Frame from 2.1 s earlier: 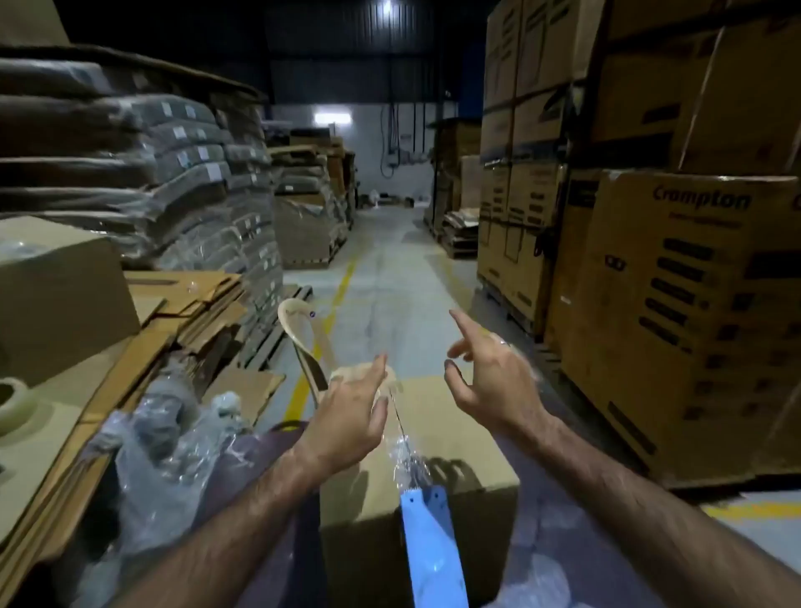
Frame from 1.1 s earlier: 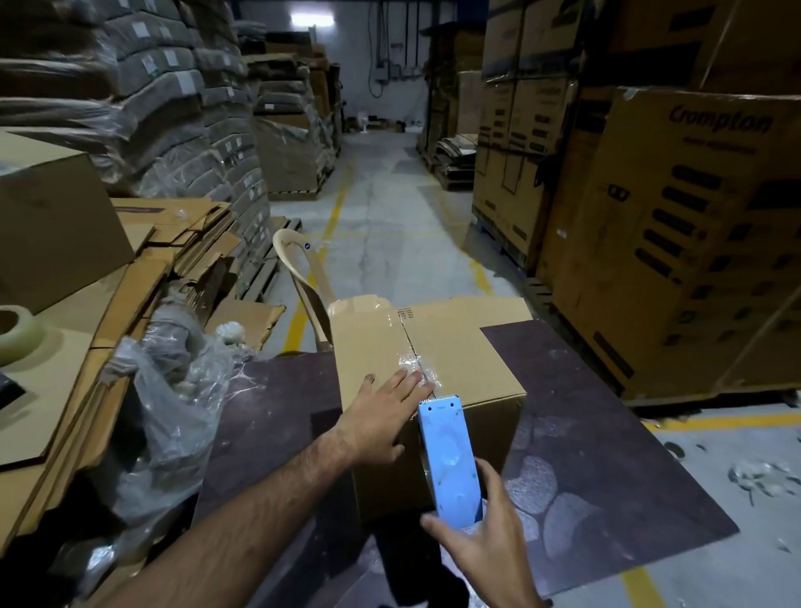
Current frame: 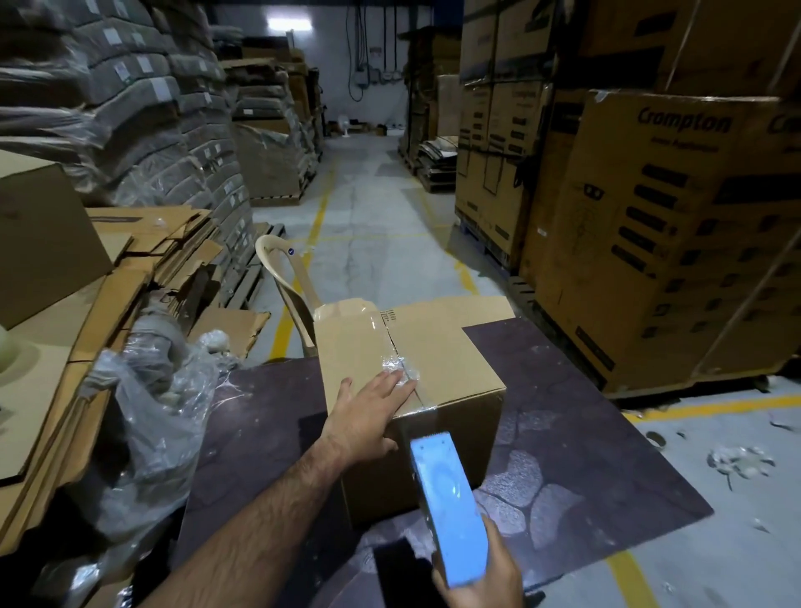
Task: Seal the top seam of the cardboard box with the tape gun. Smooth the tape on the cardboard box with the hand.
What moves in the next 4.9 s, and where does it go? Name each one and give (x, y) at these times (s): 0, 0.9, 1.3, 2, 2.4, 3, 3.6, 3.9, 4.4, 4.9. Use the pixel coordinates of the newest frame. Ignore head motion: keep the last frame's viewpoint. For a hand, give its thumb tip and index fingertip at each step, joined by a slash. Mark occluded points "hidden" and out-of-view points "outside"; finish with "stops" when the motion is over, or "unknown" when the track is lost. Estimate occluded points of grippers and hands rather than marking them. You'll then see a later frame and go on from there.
blue tape gun with clear tape roll: (448, 508) (448, 542) (444, 517) (528, 464) (527, 444) (523, 457) (521, 461) (528, 444) stops
left hand: (395, 439)/(413, 371) (397, 441)/(412, 372) (396, 441)/(411, 371) (394, 449)/(406, 368) (398, 443)/(404, 364) (401, 450)/(400, 365) (394, 438)/(399, 367) (398, 434)/(400, 368) (402, 439)/(399, 368) (389, 446)/(374, 367)
right hand: (425, 546)/(447, 499) (429, 571)/(463, 500) (420, 542)/(451, 490) (512, 498)/(538, 450) (523, 508)/(521, 455) (506, 491)/(503, 437) (512, 511)/(501, 453) (483, 451)/(478, 433) (433, 403)/(437, 386) (414, 416)/(409, 397)

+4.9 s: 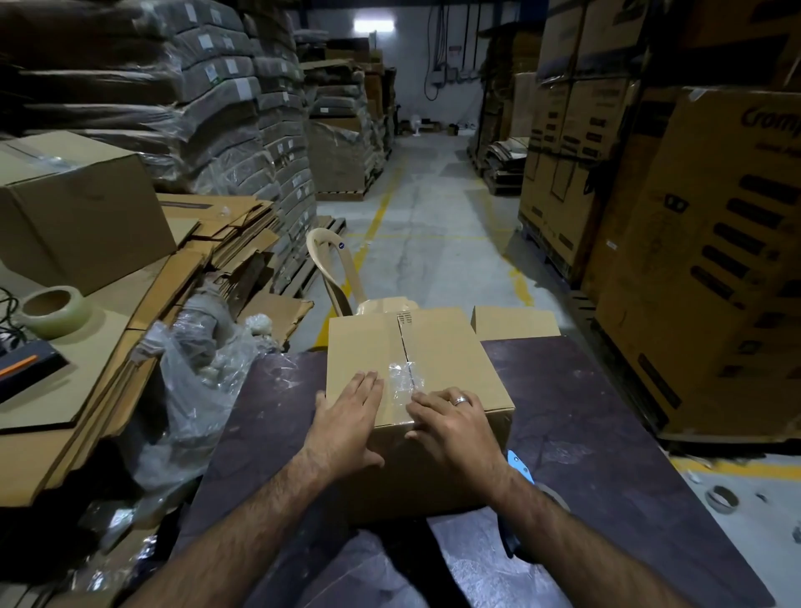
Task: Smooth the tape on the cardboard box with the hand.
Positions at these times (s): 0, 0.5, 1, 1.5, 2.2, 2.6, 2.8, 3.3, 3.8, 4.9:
right hand: (410, 429)/(411, 408) (392, 439)/(418, 410) (418, 473)/(418, 411) (401, 429)/(406, 409) (407, 425)/(400, 403) (398, 415)/(396, 397) (407, 426)/(402, 408) (403, 437)/(398, 415) (400, 417)/(397, 397) (386, 407)/(392, 378)

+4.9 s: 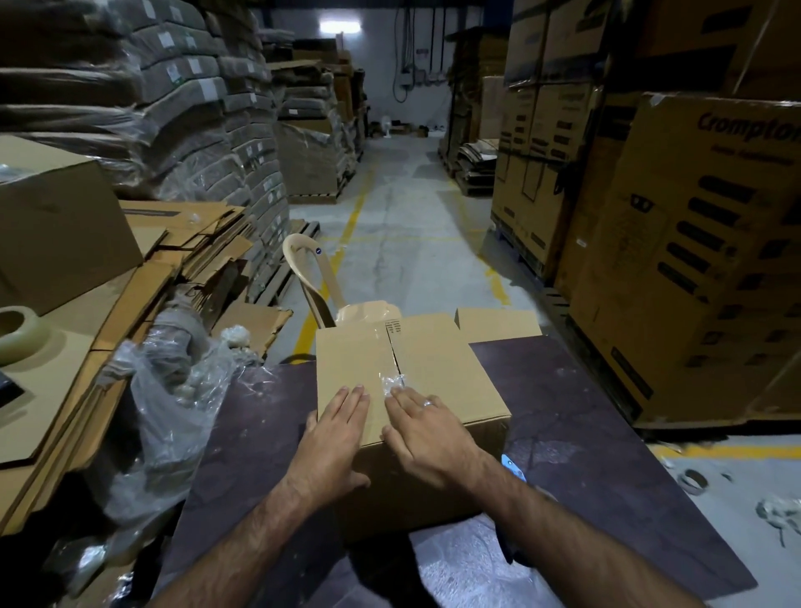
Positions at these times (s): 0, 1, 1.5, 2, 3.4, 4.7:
left hand: (373, 472)/(366, 384) (373, 474)/(365, 384) (412, 453)/(413, 385) (404, 455)/(408, 381) (390, 458)/(402, 390) (388, 456)/(392, 412)
right hand: (384, 423)/(387, 391) (443, 490)/(445, 413) (450, 478)/(457, 407) (454, 478)/(458, 407) (455, 472)/(453, 404) (414, 444)/(409, 412)

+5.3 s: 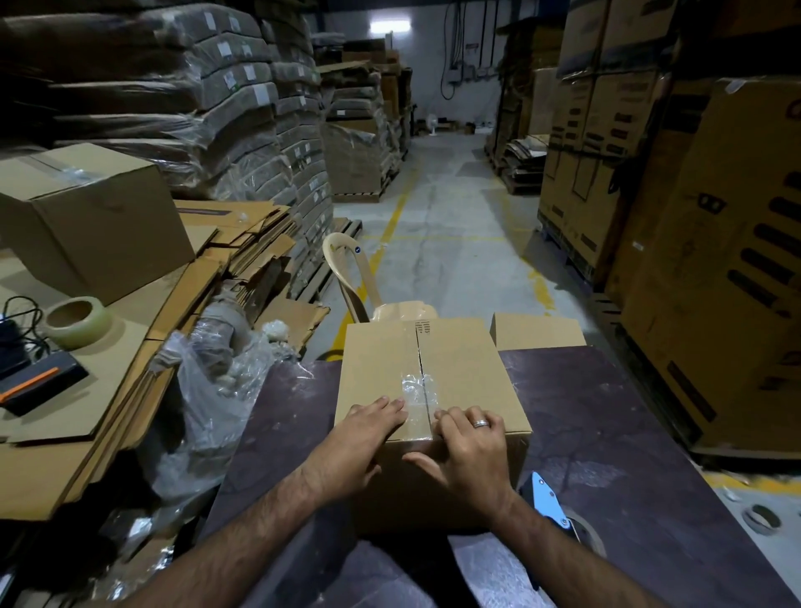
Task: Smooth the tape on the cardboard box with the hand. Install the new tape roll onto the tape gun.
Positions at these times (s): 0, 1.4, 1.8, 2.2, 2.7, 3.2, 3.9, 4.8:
blue tape gun with clear tape roll: (554, 515) (554, 515) (554, 515) (554, 515) (554, 515) (554, 515) (595, 530) (662, 391)
left hand: (386, 458)/(411, 399) (405, 498)/(397, 419) (407, 448)/(403, 427) (408, 454)/(401, 422) (382, 496)/(398, 428) (537, 541)/(541, 518) (548, 547)/(538, 527) (578, 447)/(535, 395)
right hand: (407, 449)/(443, 428) (436, 481)/(455, 421) (431, 439)/(456, 427) (424, 448)/(431, 408) (483, 477)/(472, 421) (581, 494)/(584, 472) (573, 559)/(587, 550) (601, 401)/(594, 342)

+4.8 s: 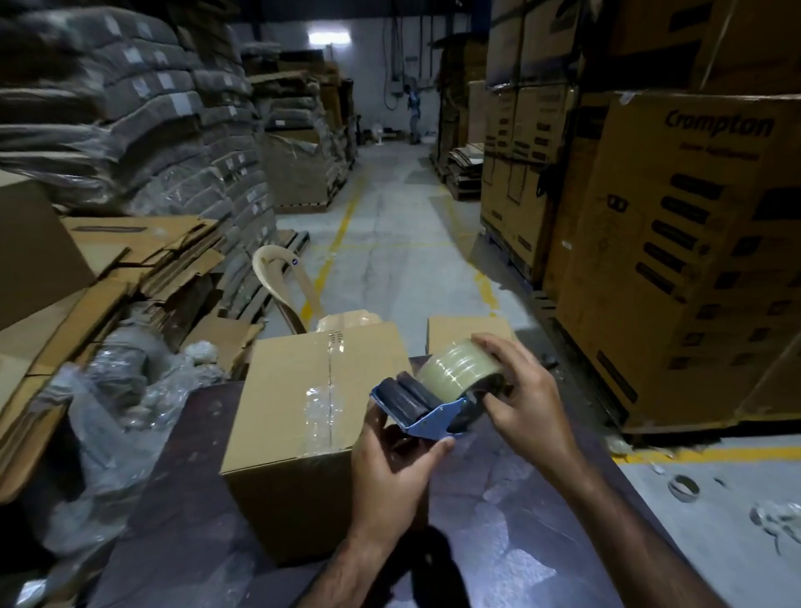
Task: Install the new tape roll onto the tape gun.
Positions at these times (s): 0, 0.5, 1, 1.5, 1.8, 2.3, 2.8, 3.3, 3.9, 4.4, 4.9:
blue tape gun with clear tape roll: (438, 391) (306, 409) (305, 412) (304, 418) (300, 417) (299, 415) (294, 417) (300, 414) (310, 413) (306, 410) (316, 415)
left hand: (455, 446)/(417, 399) (340, 451)/(284, 395) (314, 466)/(292, 407) (297, 450)/(303, 436) (296, 450)/(300, 436) (296, 451)/(301, 432) (278, 390)/(265, 363) (340, 368)/(305, 330) (341, 356)/(323, 347) (341, 337)/(320, 348) (342, 361)/(311, 337)
right hand: (484, 398)/(473, 341) (351, 382)/(320, 334) (344, 386)/(299, 346) (331, 375)/(290, 355) (353, 363)/(302, 328) (314, 459)/(310, 424) (317, 459)/(313, 447) (318, 452)/(311, 459) (332, 461)/(324, 466) (347, 484)/(335, 489) (342, 487)/(340, 501)

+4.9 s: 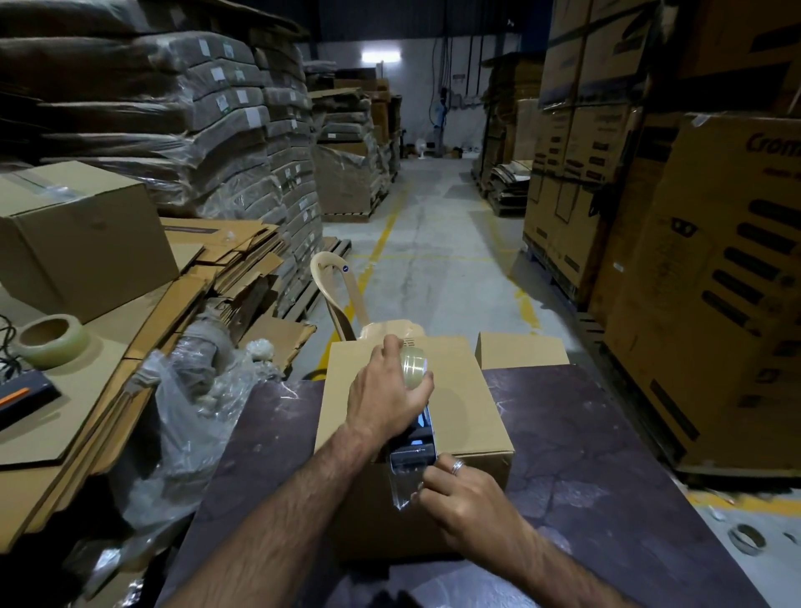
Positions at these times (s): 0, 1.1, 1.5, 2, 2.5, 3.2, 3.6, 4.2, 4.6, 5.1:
left hand: (431, 369)/(401, 344) (374, 454)/(360, 466) (406, 511)/(405, 521) (401, 511)/(406, 523) (400, 508)/(406, 522) (393, 514)/(389, 522) (401, 536)/(382, 501) (405, 504)/(391, 487) (406, 507)/(391, 484) (408, 504)/(395, 473)
right hand: (432, 493)/(433, 507) (434, 529)/(422, 529) (435, 534)/(417, 530) (433, 566)/(418, 507) (438, 527)/(427, 507) (428, 523)/(427, 516) (421, 510)/(424, 517) stops

